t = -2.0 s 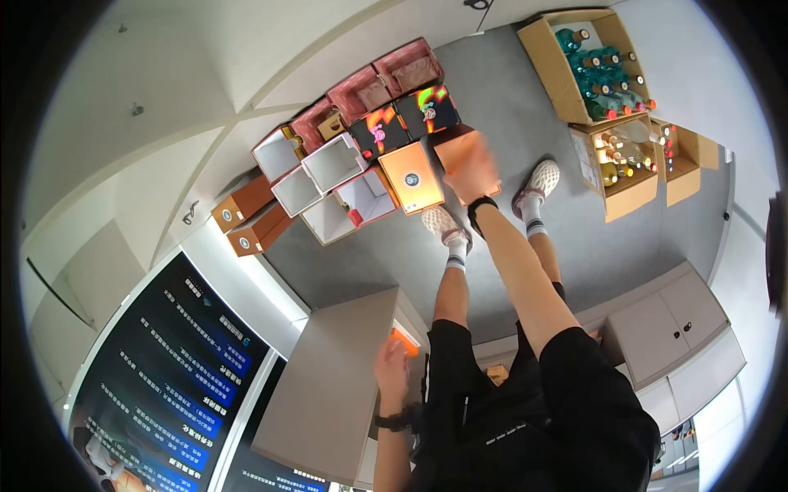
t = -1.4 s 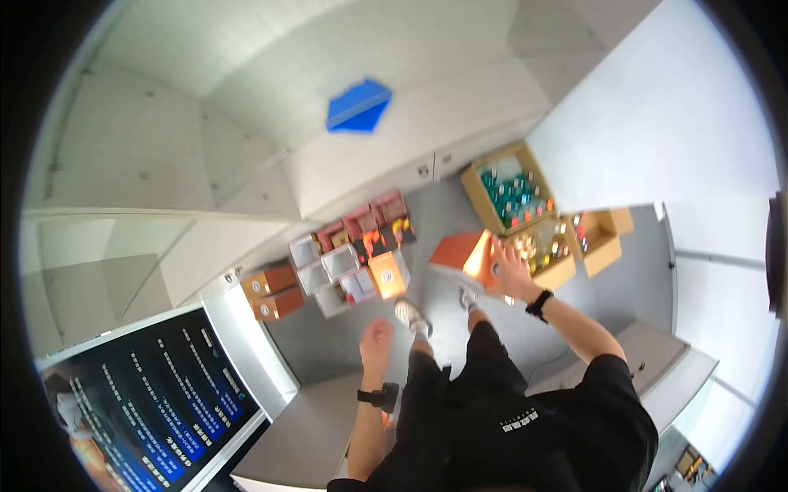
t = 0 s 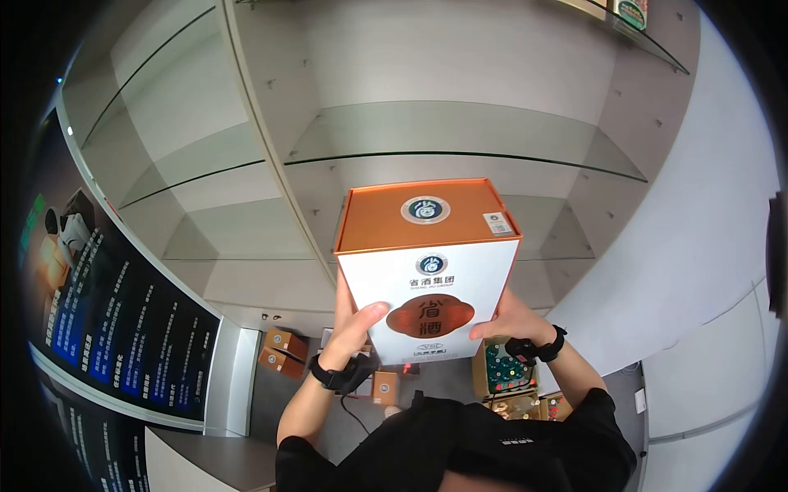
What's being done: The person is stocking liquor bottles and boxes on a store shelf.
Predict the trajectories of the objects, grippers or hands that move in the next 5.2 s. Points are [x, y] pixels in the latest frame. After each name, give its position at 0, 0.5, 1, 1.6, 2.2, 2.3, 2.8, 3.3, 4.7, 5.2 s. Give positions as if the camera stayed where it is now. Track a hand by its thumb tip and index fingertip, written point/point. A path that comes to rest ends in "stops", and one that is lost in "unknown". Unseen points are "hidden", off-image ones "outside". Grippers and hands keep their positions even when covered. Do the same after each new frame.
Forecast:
white and orange liquor box: [427, 273] [385, 181] [368, 64] [328, 83] [332, 80] stops
left hand: [385, 307]/[361, 252] [334, 233]/[319, 185] [316, 206]/[303, 187] [323, 180]/[308, 162] [333, 172]/[318, 158] [334, 173]/[318, 158] [330, 177]/[316, 158] [334, 232]/[330, 213] [387, 417]/[365, 413] [397, 403]/[369, 398]
right hand: [469, 337]/[474, 252] [445, 221]/[466, 146] [396, 78]/[432, 51] [350, 95]/[382, 65] [347, 102]/[368, 78] [348, 101]/[369, 80] [347, 97]/[368, 78] [375, 133]/[381, 122] [455, 427]/[449, 431] [445, 454]/[438, 457]

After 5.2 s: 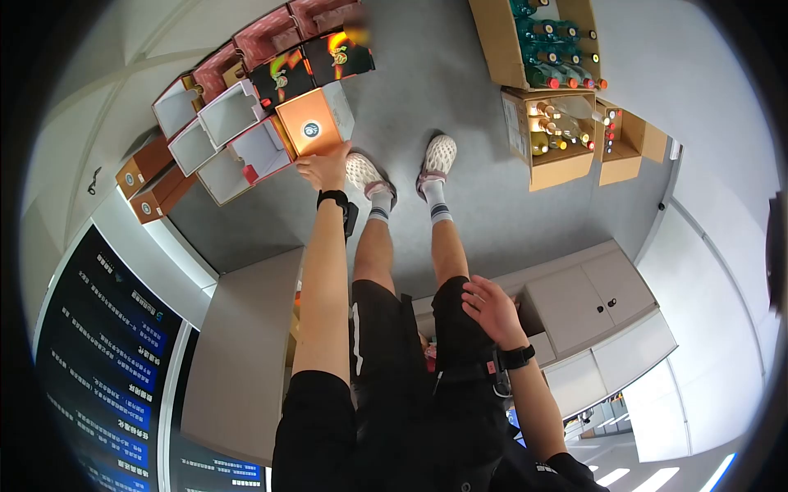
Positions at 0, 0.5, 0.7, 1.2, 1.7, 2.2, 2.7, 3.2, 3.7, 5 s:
white and orange liquor box: [314, 123] [344, 151] [367, 215] hidden hidden hidden hidden hidden hidden hidden
left hand: [350, 145]/[294, 163] [348, 183]/[306, 177] [359, 259]/[309, 223] outside unknown
right hand: [488, 282]/[473, 279] [481, 288]/[470, 282] [481, 318]/[489, 275] unknown

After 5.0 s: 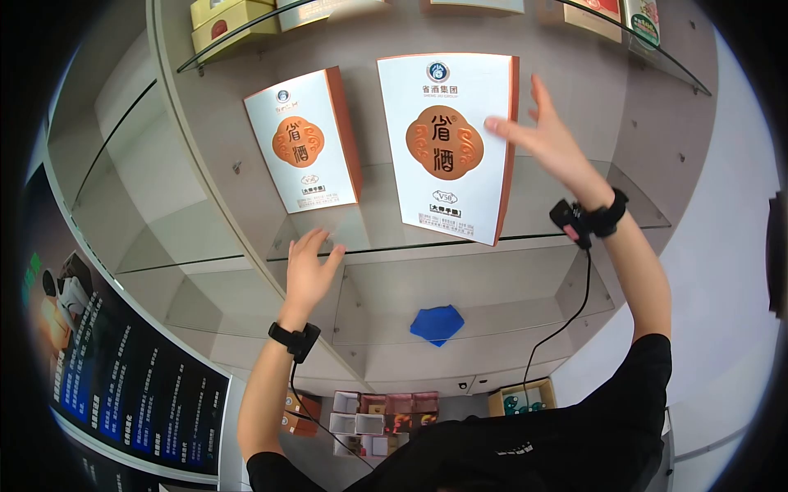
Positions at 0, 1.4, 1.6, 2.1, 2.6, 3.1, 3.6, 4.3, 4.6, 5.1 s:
white and orange liquor box: [447, 145] [405, 126] [400, 126] [395, 126] [394, 126] hidden hidden hidden hidden hidden
left hand: [341, 249]/[325, 233] [347, 248]/[330, 239] [347, 249]/[330, 239] [350, 251]/[331, 239] [345, 254]/[329, 241] [342, 400]/[332, 393] [354, 478]/[348, 475] [380, 487]/[377, 484] [380, 473]/[378, 468] [387, 466]/[385, 459]
right hand: [492, 123]/[527, 81] [435, 149]/[439, 108] [428, 148]/[434, 109] [422, 148]/[429, 108] [421, 147]/[423, 116] [474, 209]/[472, 176] [430, 407]/[428, 394] [431, 481]/[428, 484] [446, 490]/outside outside

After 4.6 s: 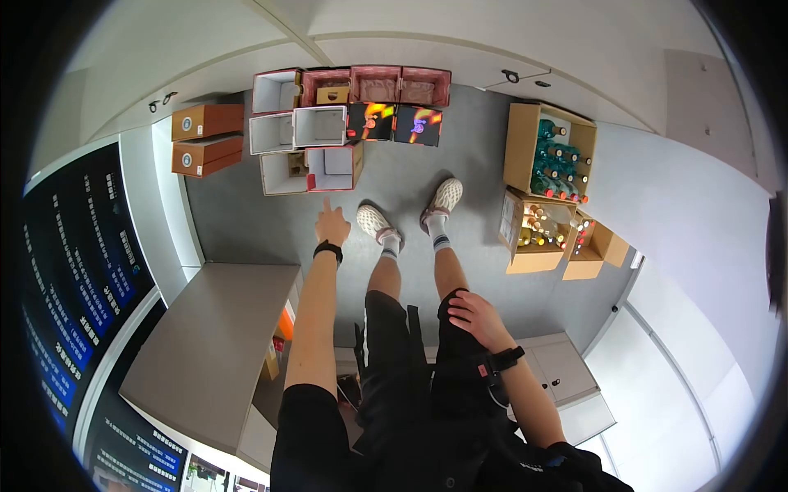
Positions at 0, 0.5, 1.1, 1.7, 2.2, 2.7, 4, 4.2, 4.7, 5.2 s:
glossy red liquor box: [334, 169] [336, 168] [362, 255] hidden hidden hidden hidden hidden hidden hidden
left hand: [343, 224]/[339, 212] [352, 204]/[347, 190] [356, 268]/[353, 261] unknown
right hand: [468, 296]/[457, 294] [476, 298]/[466, 296] [487, 313]/[479, 297] unknown

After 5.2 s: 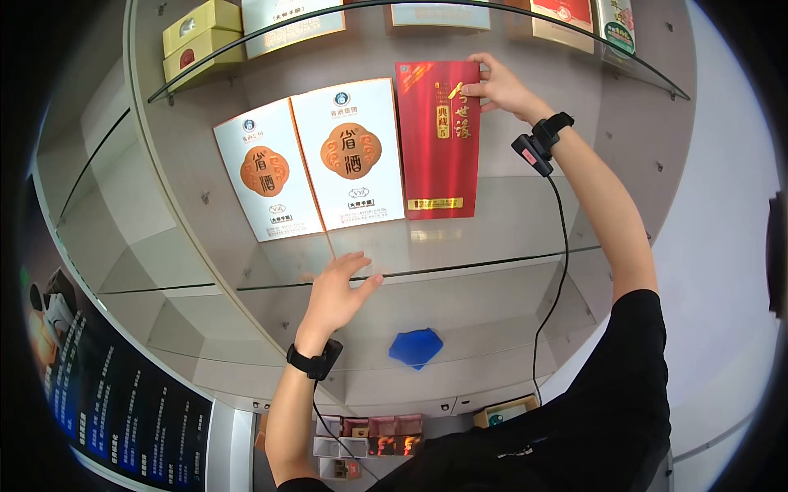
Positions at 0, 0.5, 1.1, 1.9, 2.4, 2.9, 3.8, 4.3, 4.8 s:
red liquor box with tan sides: [339, 469] [339, 469] [339, 469] [339, 469] [339, 469] [339, 469] [339, 469] [335, 468] [342, 484]
left hand: [378, 278]/[366, 262] [380, 277]/[368, 262] [370, 298]/[366, 288] [337, 459]/[336, 457] outside outside outside [344, 490]/[343, 484] [343, 490]/outside
right hand: [463, 88]/[467, 64] [459, 87]/[460, 64] [465, 110]/[472, 94] [457, 360]/[448, 356] [419, 466]/[415, 466] outside outside outside outside

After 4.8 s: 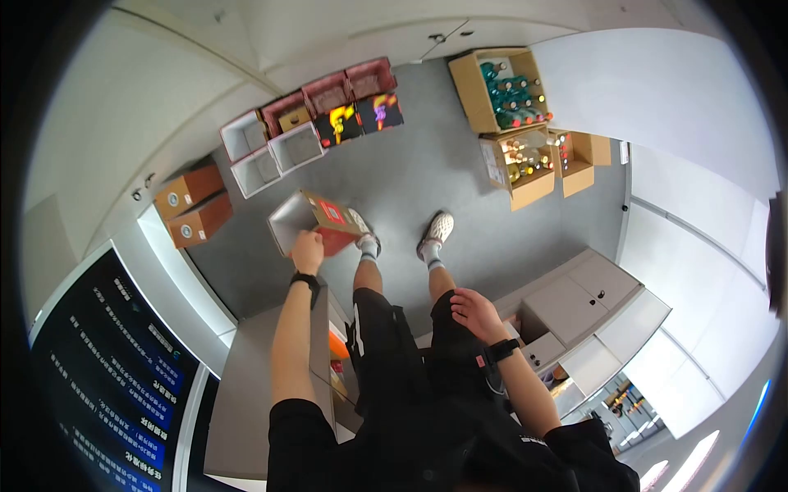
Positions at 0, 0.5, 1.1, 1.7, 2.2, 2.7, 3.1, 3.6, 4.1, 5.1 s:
red liquor box with tan sides: [313, 225] [423, 274] [672, 323] [764, 259] hidden hidden hidden hidden hidden hidden
left hand: [318, 234]/[316, 239] [434, 303]/[422, 301] [664, 388]/[655, 383] unknown
right hand: [466, 291]/[455, 292] [525, 303]/[510, 288] [650, 379]/[703, 341] unknown

